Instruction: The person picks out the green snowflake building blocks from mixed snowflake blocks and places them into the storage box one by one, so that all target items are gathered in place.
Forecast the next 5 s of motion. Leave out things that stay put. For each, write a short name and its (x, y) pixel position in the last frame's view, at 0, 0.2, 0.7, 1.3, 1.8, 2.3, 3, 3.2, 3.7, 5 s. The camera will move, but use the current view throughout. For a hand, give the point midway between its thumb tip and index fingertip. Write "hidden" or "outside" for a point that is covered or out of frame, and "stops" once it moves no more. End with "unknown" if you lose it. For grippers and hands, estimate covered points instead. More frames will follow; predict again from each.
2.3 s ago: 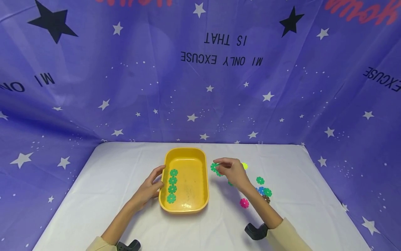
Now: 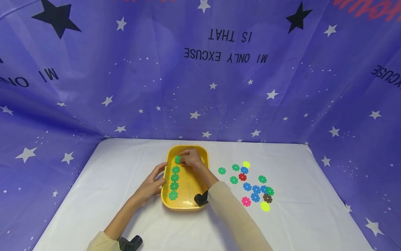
green snowflake block: (234, 180) (234, 180) (234, 180) (234, 180) (234, 180) (234, 180) (234, 180) (234, 180) (234, 179) (215, 175)
right hand: (178, 158) (177, 159) (177, 160) (177, 160) (178, 154) (205, 154) (234, 176) (235, 177) (234, 180) (216, 173)

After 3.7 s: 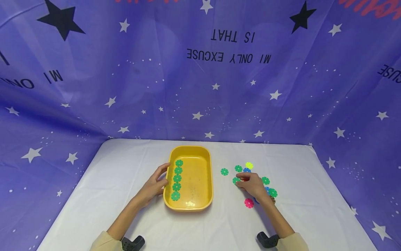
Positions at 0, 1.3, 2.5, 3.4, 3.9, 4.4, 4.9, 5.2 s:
green snowflake block: (236, 181) (218, 176) (183, 185) (185, 191) stops
right hand: (236, 181) (219, 174) (184, 184) (186, 191) (186, 192) (183, 190) (200, 173) (218, 167)

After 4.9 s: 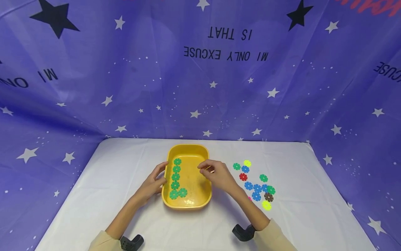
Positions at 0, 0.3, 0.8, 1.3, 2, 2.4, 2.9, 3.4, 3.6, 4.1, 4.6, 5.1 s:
green snowflake block: (223, 170) (223, 170) (223, 170) (222, 169) (218, 165) (197, 166) (186, 172) (184, 179) (184, 180) stops
right hand: (198, 172) (217, 166) (221, 170) (221, 171) (217, 165) (197, 166) (186, 172) (184, 179) (184, 180) (184, 180) (183, 181) (182, 177)

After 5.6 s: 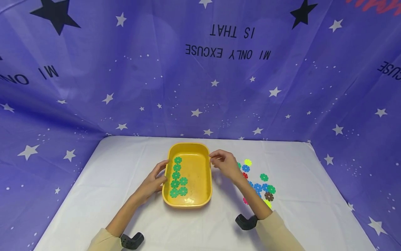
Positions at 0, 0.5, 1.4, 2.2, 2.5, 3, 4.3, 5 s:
green snowflake block: (238, 165) (238, 165) (237, 165) (234, 164) (222, 158) (201, 162) (185, 170) (184, 172)
right hand: (210, 159) (236, 161) (236, 165) (232, 163) (222, 157) (201, 159) (185, 170) (184, 172)

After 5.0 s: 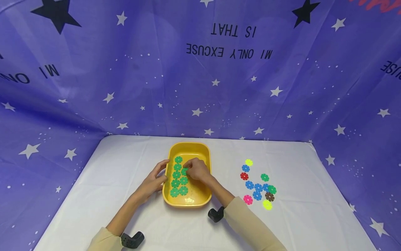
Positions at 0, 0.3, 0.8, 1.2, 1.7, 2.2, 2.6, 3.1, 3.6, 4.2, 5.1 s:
green snowflake block: (264, 178) (264, 178) (264, 178) (264, 178) (264, 178) (264, 178) (265, 177) (265, 177) (263, 176) (251, 164) (198, 159)
right hand: (185, 171) (184, 171) (183, 168) (203, 162) (249, 166) (265, 176) (265, 178) (265, 178) (264, 176) (252, 163) (198, 158)

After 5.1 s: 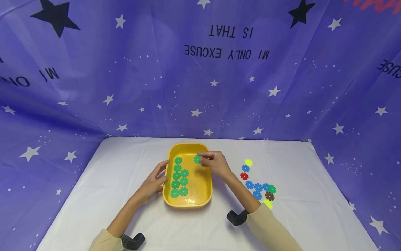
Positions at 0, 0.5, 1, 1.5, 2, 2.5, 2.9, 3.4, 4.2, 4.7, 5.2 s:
green snowflake block: (197, 160) (187, 161) (186, 163) stops
right hand: (198, 158) (186, 159) (186, 161) (186, 162) (185, 163) (184, 163) (184, 164) (183, 162) (224, 161) (264, 175) (273, 189)

